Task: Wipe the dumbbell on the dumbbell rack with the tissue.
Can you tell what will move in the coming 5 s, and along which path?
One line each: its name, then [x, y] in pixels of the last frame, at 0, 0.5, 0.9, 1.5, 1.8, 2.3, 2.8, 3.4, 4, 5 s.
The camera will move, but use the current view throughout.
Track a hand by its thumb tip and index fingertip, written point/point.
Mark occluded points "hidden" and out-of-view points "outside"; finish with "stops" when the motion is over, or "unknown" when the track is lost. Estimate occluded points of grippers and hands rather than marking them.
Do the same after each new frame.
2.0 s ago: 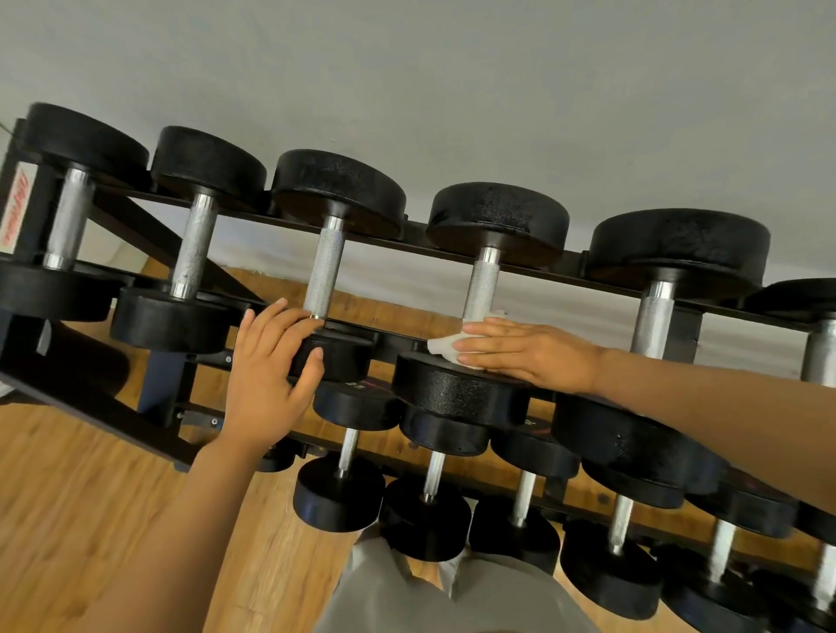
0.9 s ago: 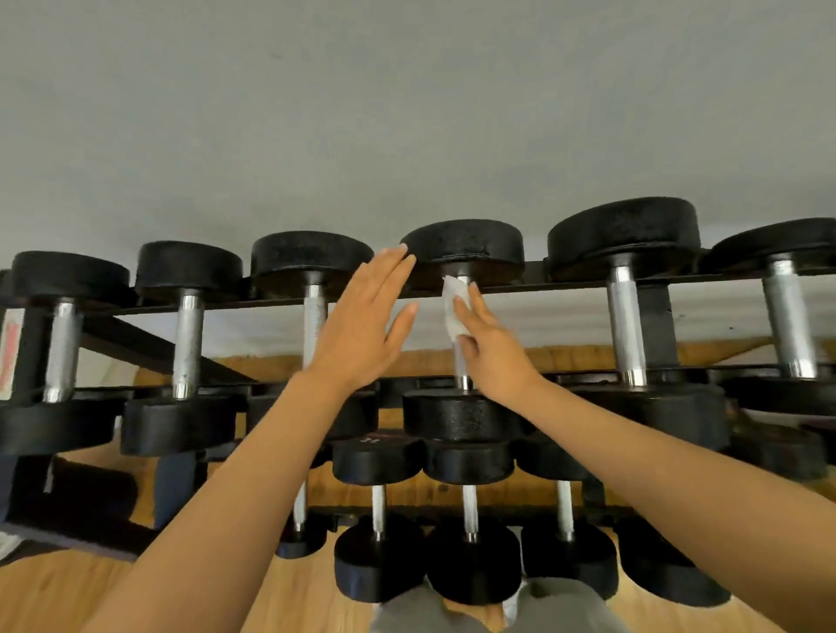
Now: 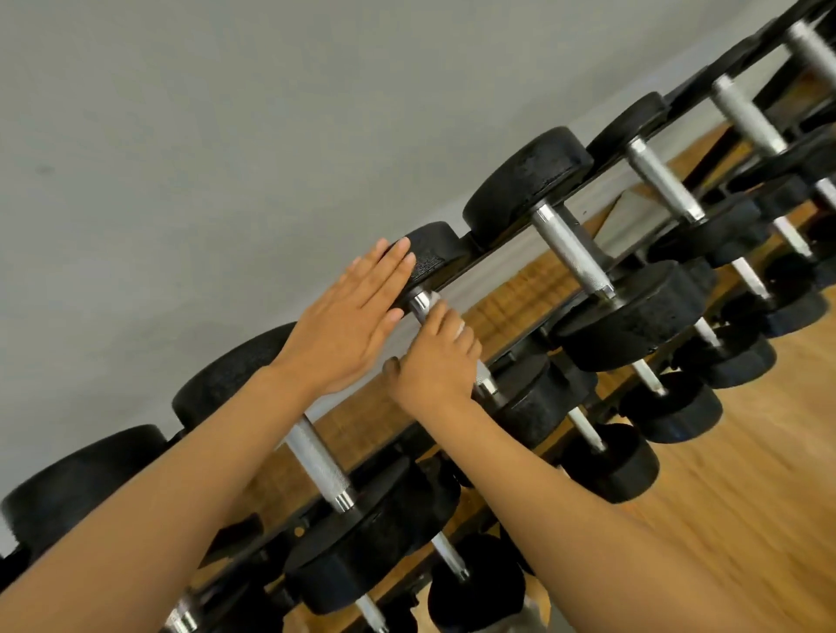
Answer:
white tissue: [460, 329] [449, 318] [462, 339] [440, 304] [449, 320] [446, 306] [447, 338] [411, 240] [378, 244] [361, 283]
left hand: [397, 306]/[404, 253] [396, 307]/[405, 254] [396, 307]/[406, 253] [393, 310]/[409, 252] [398, 306]/[408, 252] [397, 305]/[403, 256] [399, 304]/[401, 254] [389, 336]/[365, 286] [392, 331]/[361, 288] [314, 368]/[283, 327]
right hand: [387, 360]/[446, 301] [397, 350]/[451, 304] [426, 369]/[470, 332] [408, 344]/[436, 292] [410, 359]/[449, 310] [409, 339]/[439, 293] [457, 363]/[445, 320] [432, 267]/[408, 223] [407, 265]/[377, 232] [411, 290]/[357, 290]

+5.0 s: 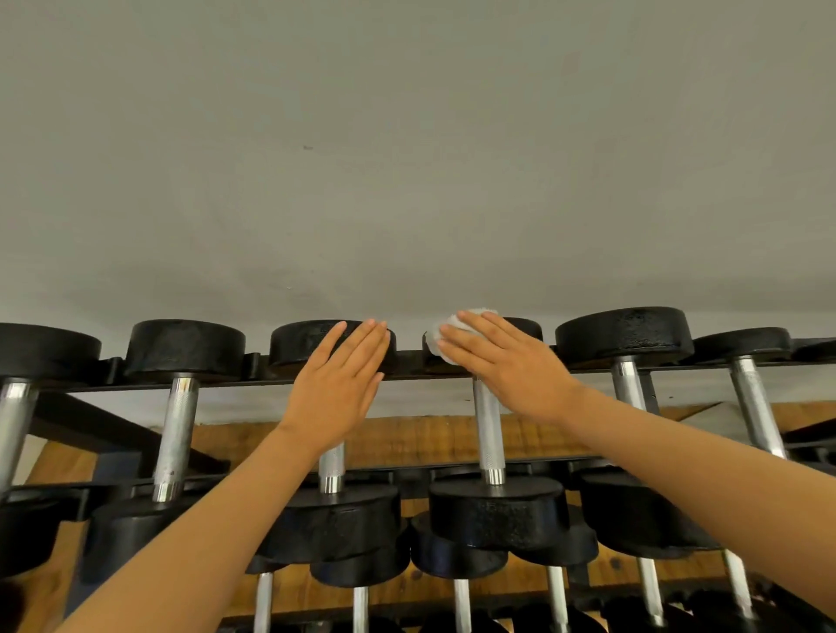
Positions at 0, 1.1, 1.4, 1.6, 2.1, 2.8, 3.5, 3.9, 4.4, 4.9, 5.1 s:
white tissue: [451, 332] [432, 331] [499, 334] [505, 335] [522, 347] [634, 323] [638, 319] [641, 312] [643, 315] [663, 317] [642, 305]
left hand: [379, 370]/[376, 327] [382, 367]/[379, 330] [384, 363]/[377, 330] [387, 363]/[377, 333] [469, 380]/[454, 338] [527, 365]/[515, 322] [528, 359]/[516, 322] [530, 360]/[517, 322] [528, 361]/[517, 321] [524, 356]/[513, 318] [526, 355]/[511, 315]
right hand: [483, 359]/[445, 335] [432, 362]/[430, 342] [514, 354]/[508, 314] [520, 357]/[516, 313] [543, 347]/[530, 331] [666, 331]/[649, 305] [660, 338]/[656, 293] [610, 344]/[620, 308] [612, 337]/[625, 309] [663, 352]/[653, 312] [630, 347]/[622, 311]

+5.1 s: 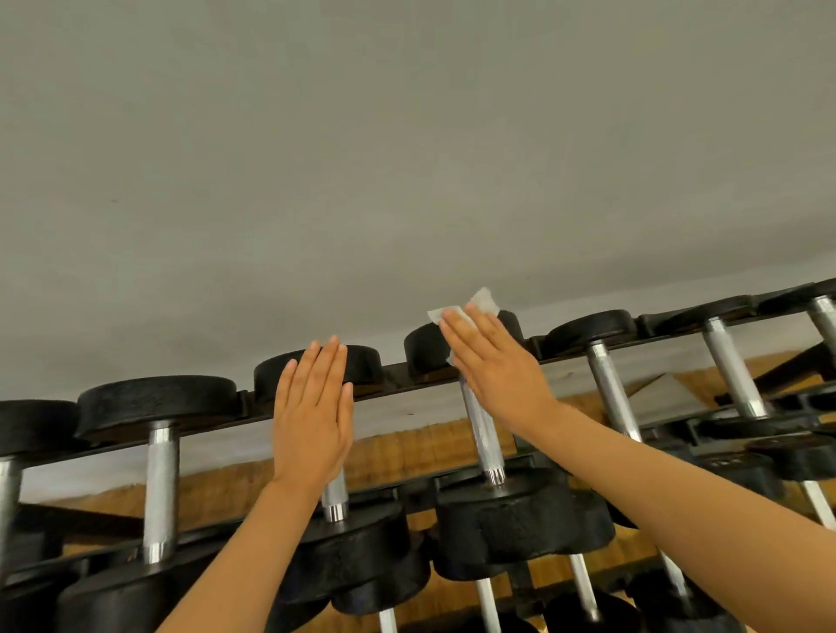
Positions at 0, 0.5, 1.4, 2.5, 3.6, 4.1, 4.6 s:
white tissue: [465, 311] [498, 324] [512, 314] [468, 332] [454, 380] stops
right hand: [459, 355]/[448, 320] [508, 363]/[496, 315] [513, 354]/[512, 310] [485, 358]/[463, 330] [460, 413]/[470, 411] [472, 411]/[466, 401] [484, 399]/[467, 404]

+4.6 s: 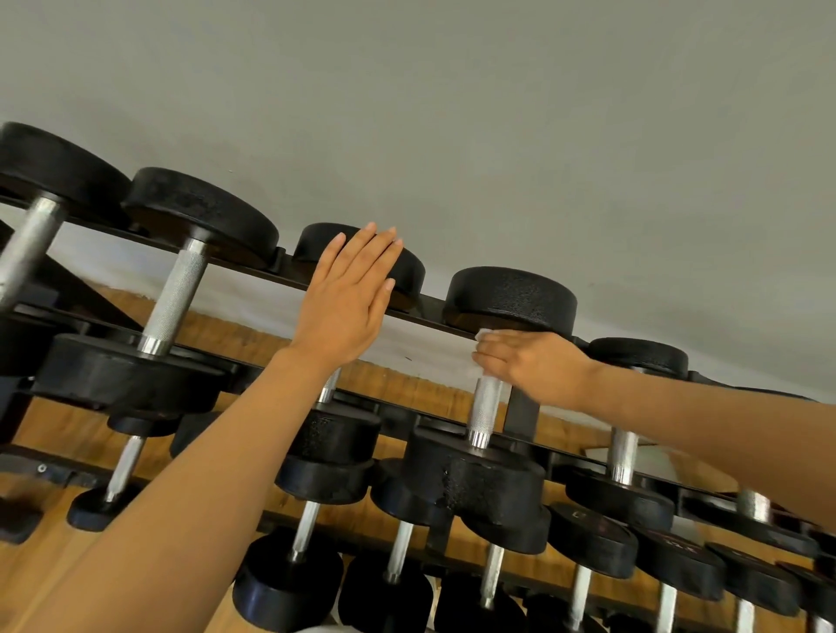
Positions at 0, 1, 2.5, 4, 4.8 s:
white tissue: [482, 338] [483, 357] [492, 382] [496, 401] [501, 404]
left hand: [388, 275]/[392, 235] [387, 275]/[392, 236] [386, 277]/[389, 236] [379, 291]/[398, 258] [389, 293]/[404, 261]
right hand: [502, 366]/[482, 364] [542, 384]/[479, 354] [496, 377]/[483, 345] [440, 361]/[514, 356] [450, 346]/[518, 345]

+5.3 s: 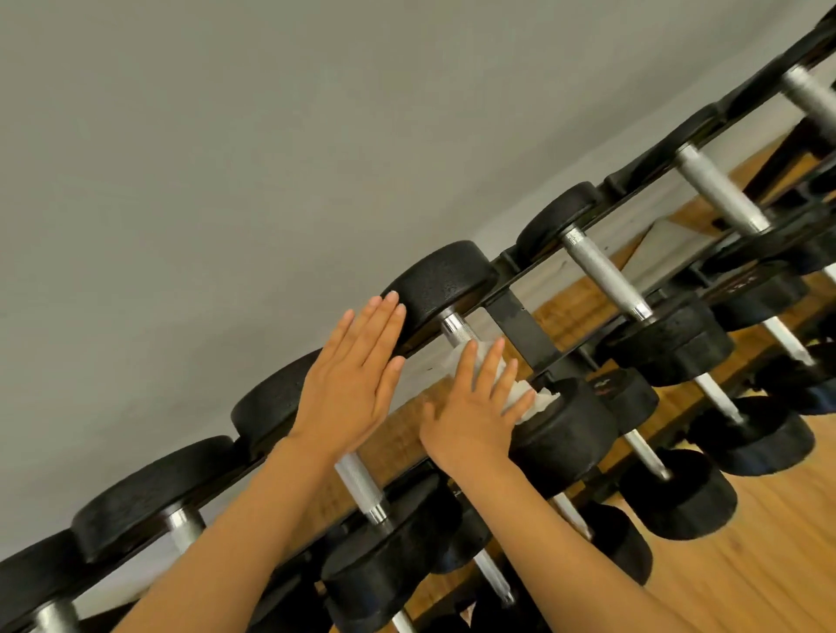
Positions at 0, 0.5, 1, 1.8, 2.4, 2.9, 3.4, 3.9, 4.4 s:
white tissue: [503, 378] [498, 371] [510, 372] [490, 345] [479, 350] [499, 354] [479, 357] [532, 429] [531, 445]
left hand: [397, 353]/[393, 303] [424, 333]/[439, 290] [424, 331]/[439, 289] [421, 330]/[436, 288] [420, 329]/[436, 288] [422, 330]/[437, 288] [432, 339]/[439, 291] [420, 476]/[417, 415] [401, 566]/[383, 491]
right hand: [428, 390]/[479, 336] [434, 381]/[489, 328] [449, 389]/[505, 345] [453, 340]/[474, 324] [474, 356]/[484, 334] [448, 365]/[464, 312] [492, 376]/[473, 324] [558, 470]/[542, 437] [547, 489]/[539, 467]

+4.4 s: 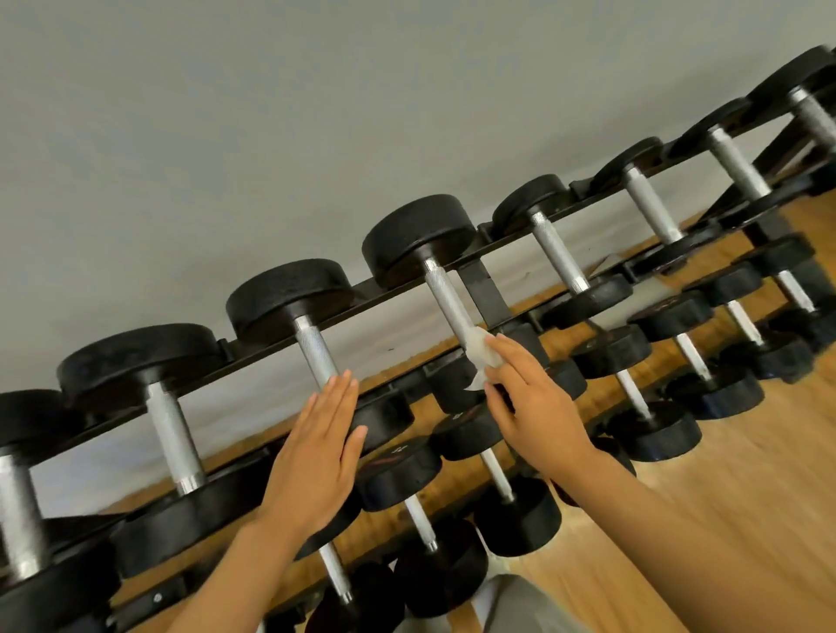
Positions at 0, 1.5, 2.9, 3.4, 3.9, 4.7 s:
white tissue: [481, 355] [498, 351] [497, 361] [452, 381] [463, 377] [464, 374]
left hand: [364, 427]/[355, 377] [357, 425]/[349, 392] [357, 424]/[351, 393] [357, 424]/[353, 394] [358, 424]/[354, 396] [377, 425]/[375, 394]
right hand: [488, 388]/[485, 373] [481, 397]/[461, 358] [488, 408]/[457, 355] [463, 393]/[447, 352] [469, 382]/[469, 337] [492, 401]/[465, 360]

